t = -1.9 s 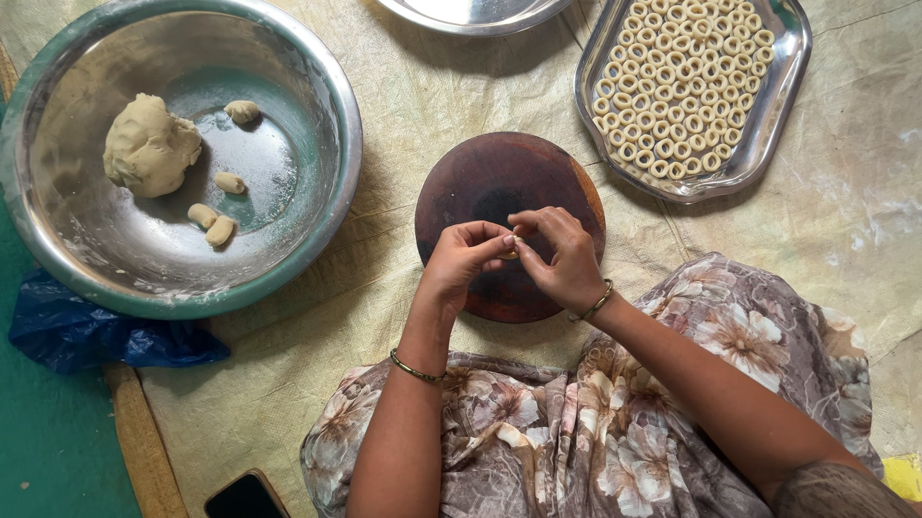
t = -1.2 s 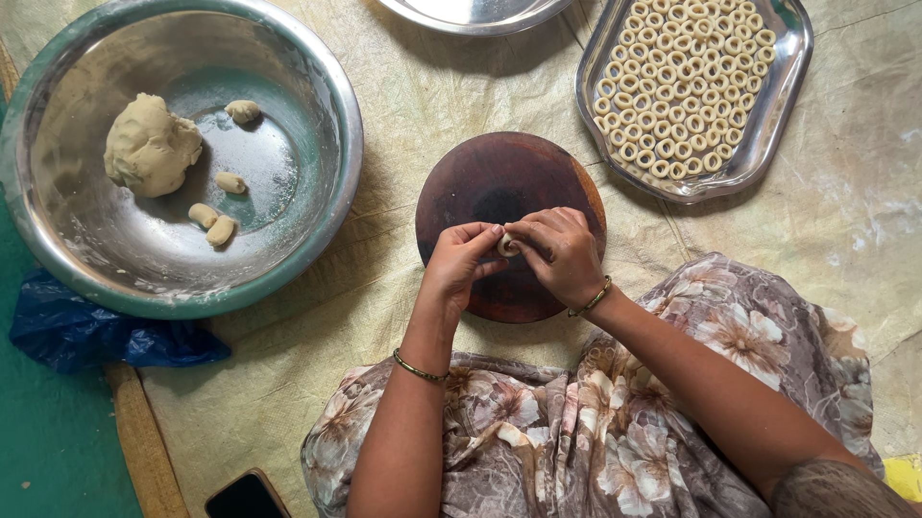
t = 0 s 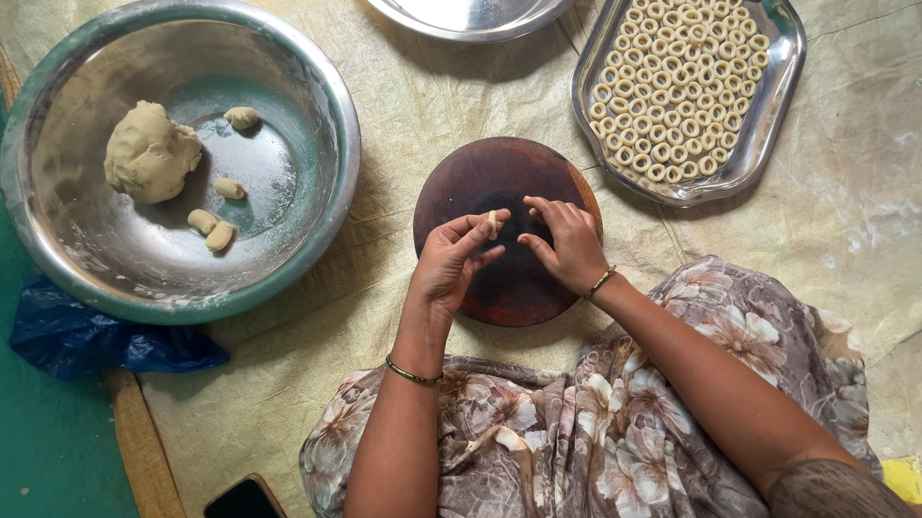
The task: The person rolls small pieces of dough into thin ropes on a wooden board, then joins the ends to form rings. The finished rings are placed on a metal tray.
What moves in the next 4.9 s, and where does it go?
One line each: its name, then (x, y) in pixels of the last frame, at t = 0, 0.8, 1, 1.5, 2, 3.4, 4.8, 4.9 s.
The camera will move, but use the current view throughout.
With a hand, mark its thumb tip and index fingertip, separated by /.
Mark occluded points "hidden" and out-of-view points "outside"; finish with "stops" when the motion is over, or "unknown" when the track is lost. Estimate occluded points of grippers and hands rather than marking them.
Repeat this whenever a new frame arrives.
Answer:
small dough ring: (493, 224) (502, 230) (498, 225) (489, 224) (491, 216) (488, 222) (509, 233) (509, 233)
left hand: (488, 223)/(496, 220) (486, 217)/(504, 220) (486, 213)/(498, 220) (476, 208)/(494, 217) (493, 218)/(495, 217) (481, 212)/(495, 210) (495, 221)/(491, 221) (496, 219)/(491, 218)

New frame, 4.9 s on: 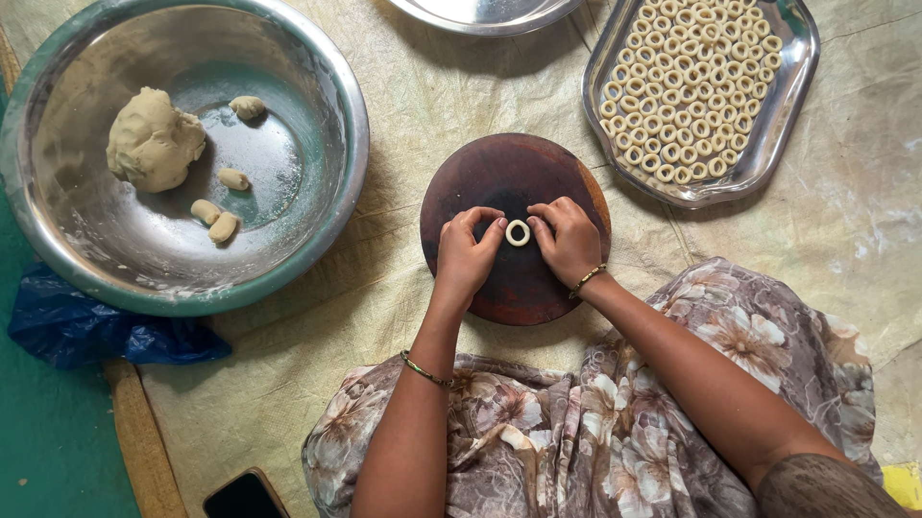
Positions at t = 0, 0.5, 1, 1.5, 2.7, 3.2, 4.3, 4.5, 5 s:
small dough ring: (517, 233) (517, 238) (535, 217) hidden hidden hidden hidden hidden hidden
piece of pale dough: (233, 178) (233, 178) (233, 178) (233, 178) (233, 178) (233, 178) (233, 178) (283, 187) (401, 206)
left hand: (504, 218)/(499, 218) (503, 219)/(500, 216) (503, 222)/(500, 217) (496, 217)/(497, 214) (493, 211)/(498, 212) (492, 212)/(496, 213) (196, 248)/(193, 257) (196, 257)/(199, 257) (215, 236)/(218, 222)
right hand: (531, 221)/(530, 209) (520, 233)/(523, 227) (542, 213)/(542, 207) (652, 143)/(653, 141) (617, 159)/(622, 149) (624, 149)/(630, 142) (236, 178)/(226, 161) (232, 188)/(223, 171) (435, 180)/(400, 155)

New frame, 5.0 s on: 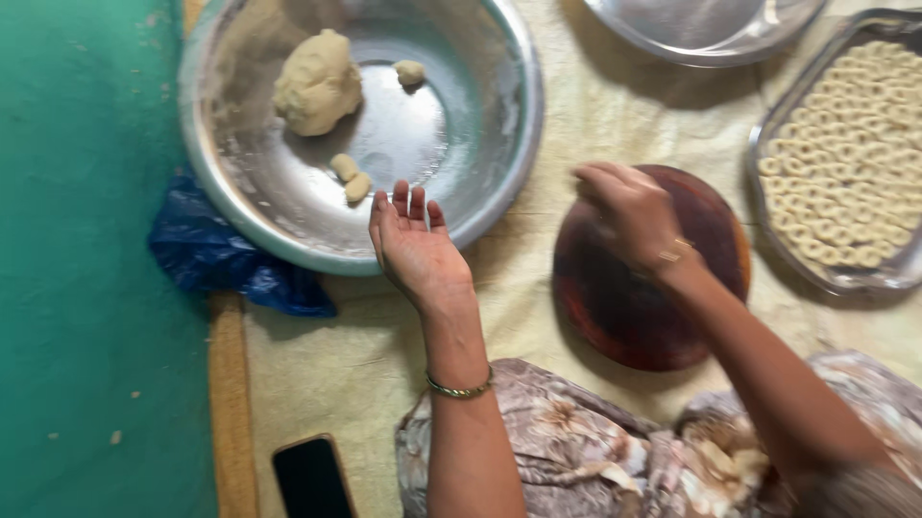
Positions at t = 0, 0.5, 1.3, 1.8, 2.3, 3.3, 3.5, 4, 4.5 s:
piece of pale dough: (538, 215) (639, 262) (639, 258) (640, 285) (648, 220) (642, 204) (645, 248) (675, 287) (686, 289)
left hand: (380, 206)/(381, 191) (558, 190)/(559, 181) (578, 230)/(560, 218) (573, 261)/(547, 237) (575, 267)/(548, 234) (575, 270)/(548, 235) (577, 269)/(550, 236) (601, 279)/(590, 275) (674, 358)/(677, 336)
right hand: (600, 204)/(578, 171) (617, 269)/(653, 223) (605, 264)/(648, 213) (605, 319)/(634, 268) (640, 183)/(681, 138) (632, 151)/(667, 101) (615, 242)/(635, 188) (673, 346)/(691, 311) outside

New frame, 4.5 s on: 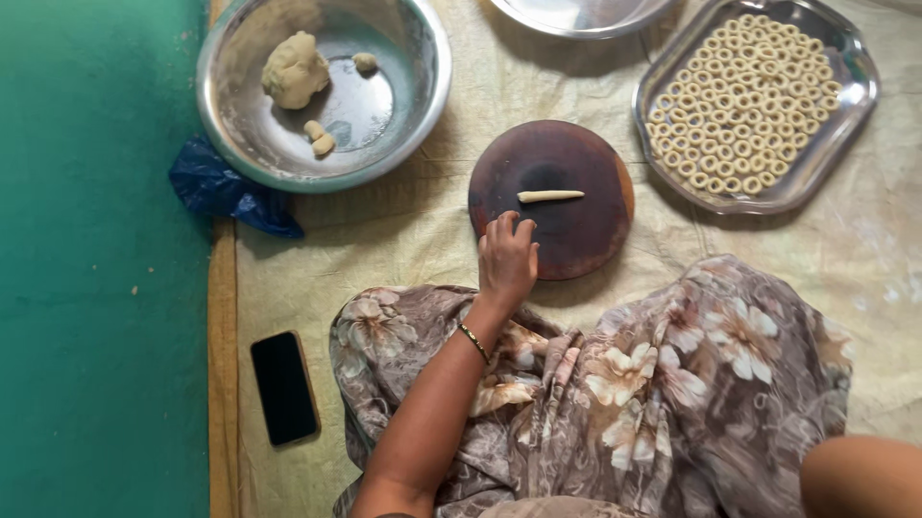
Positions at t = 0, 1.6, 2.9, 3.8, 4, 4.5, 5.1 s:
piece of pale dough: (550, 196) (550, 196) (542, 201) (541, 230) (540, 219) (537, 166) (537, 226)
left hand: (536, 246)/(530, 223) (538, 258)/(545, 258) (461, 168)/(465, 169) stops
right hand: (703, 297)/(731, 266) outside (493, 196)/(509, 156) (489, 284)/(505, 230) (485, 259)/(501, 210) (483, 119)/(506, 79) (484, 269)/(500, 219)

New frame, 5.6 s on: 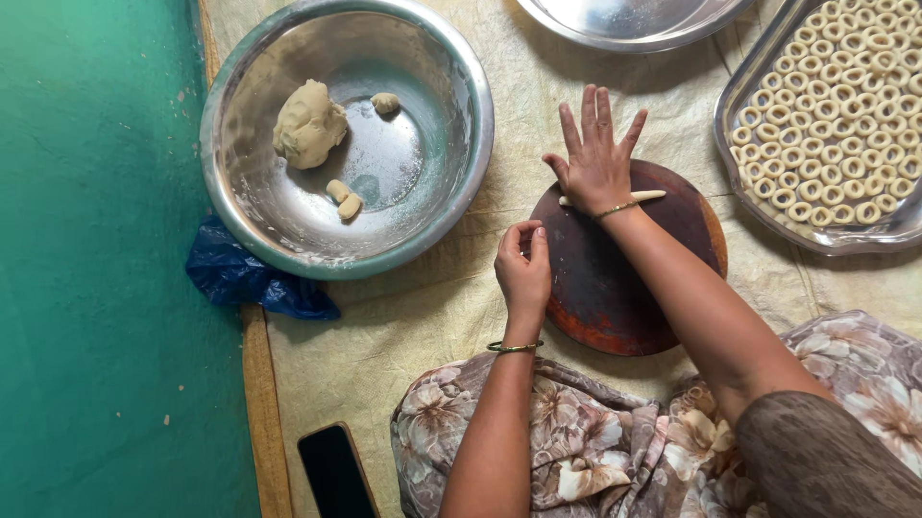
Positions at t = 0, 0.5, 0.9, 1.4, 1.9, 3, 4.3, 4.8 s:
piece of pale dough: (612, 199) (621, 277) (611, 237) (615, 253) (633, 272) (615, 268) (620, 262) (602, 208)
left hand: (539, 229)/(538, 226) (537, 229)/(536, 228) (540, 229)/(538, 226) (543, 239)/(541, 236) (588, 293)/(584, 290) (604, 402)/(596, 388) (649, 298)/(603, 254) (607, 189)/(559, 151)
right hand: (546, 157)/(564, 106) (572, 326)/(578, 265) (580, 207)/(595, 154) (582, 235)/(593, 183) (636, 308)/(654, 250) (644, 412)/(637, 405) (616, 269)/(636, 227) (587, 172)/(609, 126)

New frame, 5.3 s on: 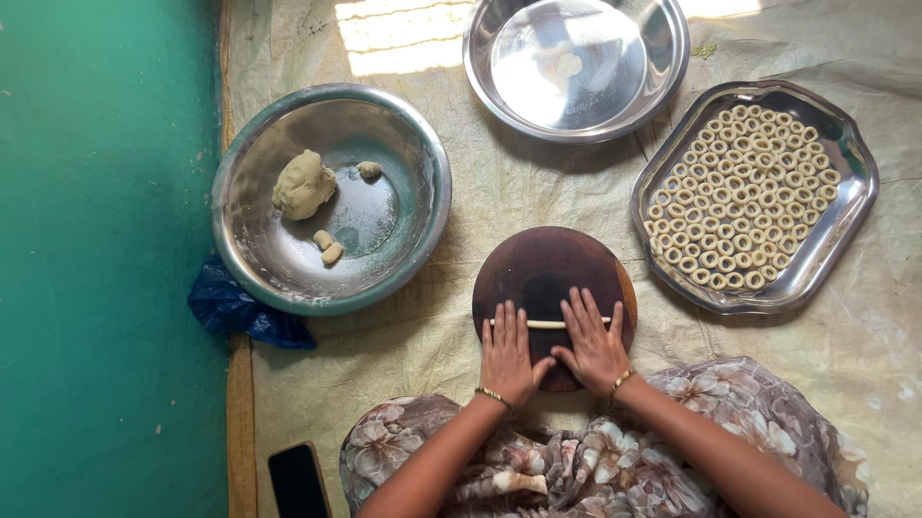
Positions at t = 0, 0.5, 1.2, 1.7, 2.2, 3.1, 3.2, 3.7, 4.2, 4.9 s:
piece of pale dough: (547, 324) (547, 303) (557, 322) (552, 287) (542, 278) (538, 275) (536, 275) (548, 243) (536, 267) (541, 255)
round dark wooden board: (555, 309) (555, 309) (555, 309) (555, 275) (547, 270) (539, 269) stops
left hand: (553, 360)/(518, 309) (547, 320)/(511, 277) (533, 336)/(477, 306) (482, 274)/(465, 281) (464, 255)/(473, 252) (483, 249)/(477, 243) (481, 249)/(477, 243) (474, 246)/(480, 244) (470, 242)/(478, 242) (467, 242)/(479, 242)
right hand: (553, 348)/(566, 300) (552, 299)/(572, 257) (604, 308)/(634, 277) (612, 270)/(645, 258) (529, 288)/(549, 250) (523, 276)/(543, 236) (520, 284)/(541, 242) (522, 205)/(543, 168) (497, 268)/(512, 225) (481, 238)/(492, 197)

